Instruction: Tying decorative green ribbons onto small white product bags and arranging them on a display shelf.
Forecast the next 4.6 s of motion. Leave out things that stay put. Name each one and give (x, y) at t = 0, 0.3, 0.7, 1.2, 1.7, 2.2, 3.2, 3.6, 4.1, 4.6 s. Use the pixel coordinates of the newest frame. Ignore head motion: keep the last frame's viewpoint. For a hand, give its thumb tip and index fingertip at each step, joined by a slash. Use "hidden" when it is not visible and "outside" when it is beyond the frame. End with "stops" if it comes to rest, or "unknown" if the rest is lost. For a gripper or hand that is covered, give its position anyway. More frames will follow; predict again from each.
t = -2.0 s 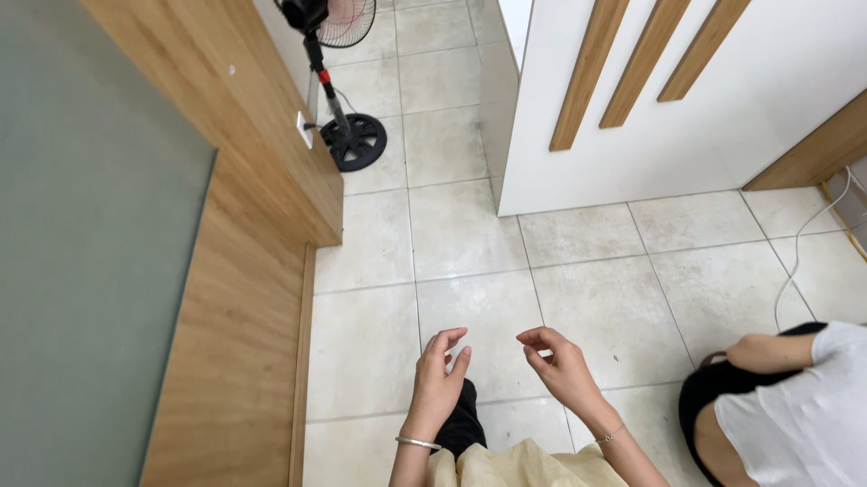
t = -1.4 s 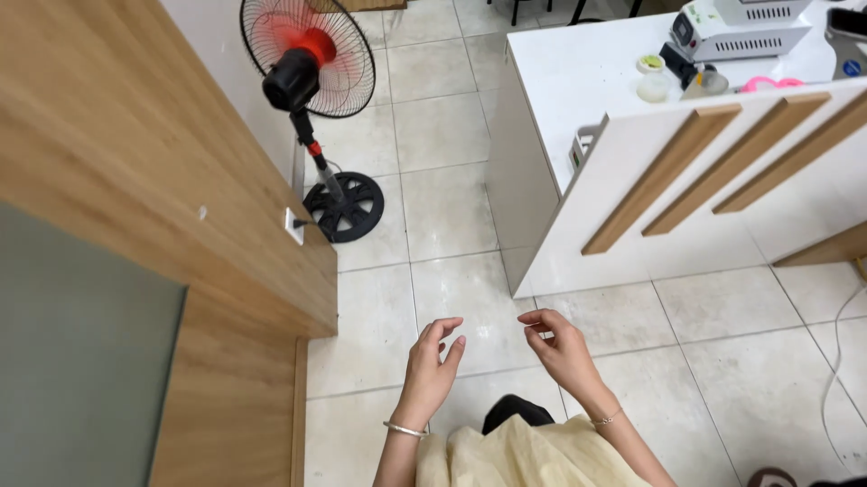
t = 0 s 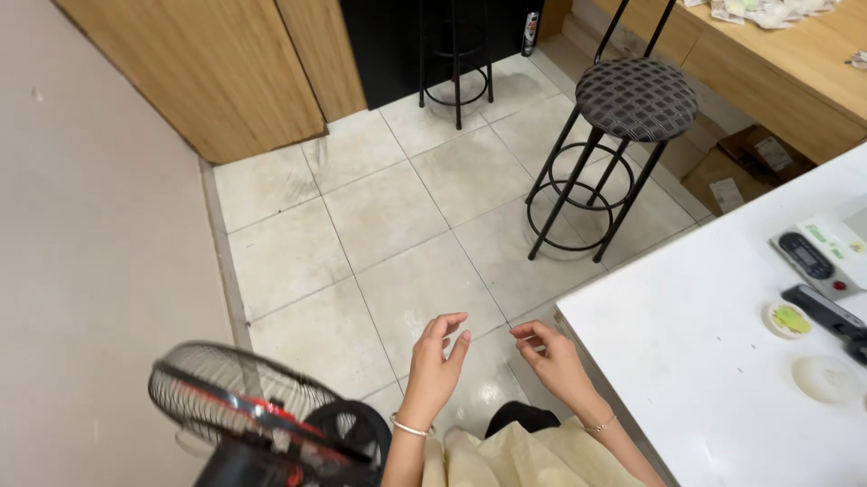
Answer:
left hand: (468, 335)/(464, 319) (447, 265)/(445, 253) (441, 133)/(440, 128) (447, 56)/(449, 54) outside outside outside outside outside outside
right hand: (520, 344)/(515, 333) (497, 273)/(493, 266) (484, 130)/(480, 127) (482, 63)/(481, 61) (498, 15)/(499, 13) outside outside outside outside outside

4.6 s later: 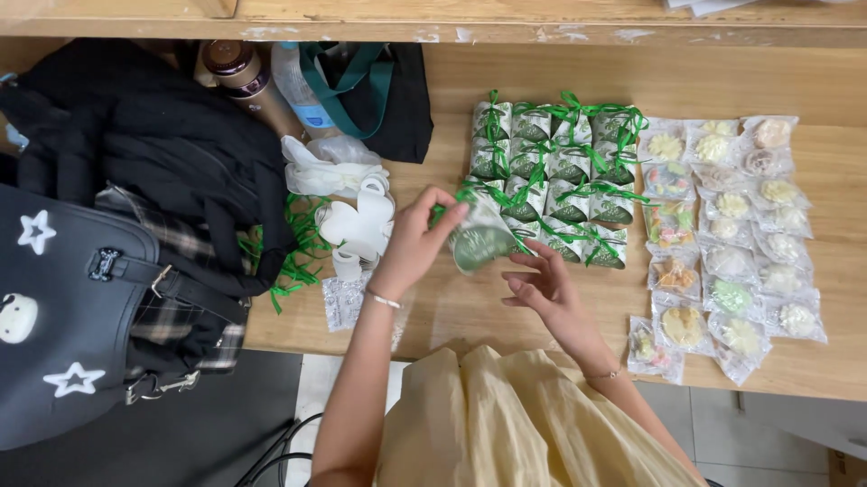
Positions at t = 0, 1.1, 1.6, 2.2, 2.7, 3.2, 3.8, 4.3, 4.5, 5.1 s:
green and white gift box with green ribbon: (480, 233) (479, 266) (385, 388) outside outside outside outside outside outside outside
left hand: (463, 208)/(452, 210) (530, 307)/(463, 262) (426, 386)/(347, 402) outside outside outside outside outside outside unknown
right hand: (518, 283)/(525, 243) (513, 303)/(512, 251) (450, 359)/(428, 367) outside outside outside outside outside outside unknown

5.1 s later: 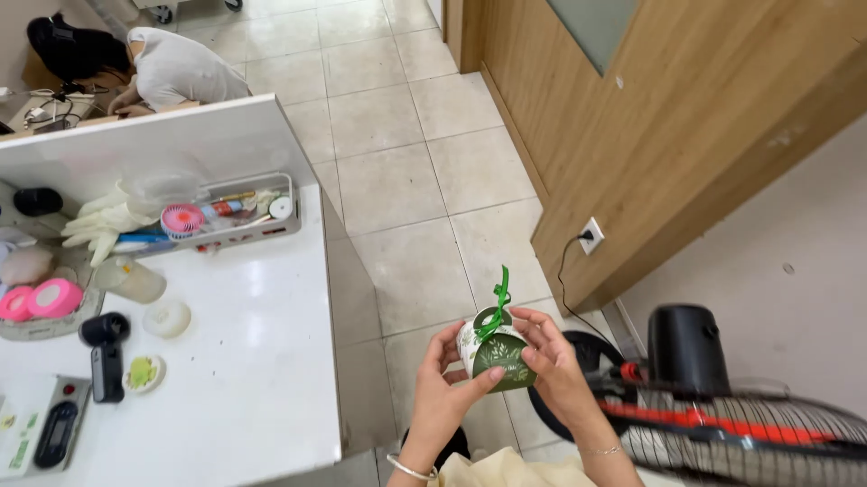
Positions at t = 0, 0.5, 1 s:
green and white gift box with green ribbon: (496, 352) (436, 157) (399, 39)
left hand: (498, 372)/(464, 325) (430, 157)/(416, 148) (395, 30)/(384, 36)
right hand: (527, 351)/(515, 313) (450, 149)/(450, 140) (411, 30)/(413, 31)

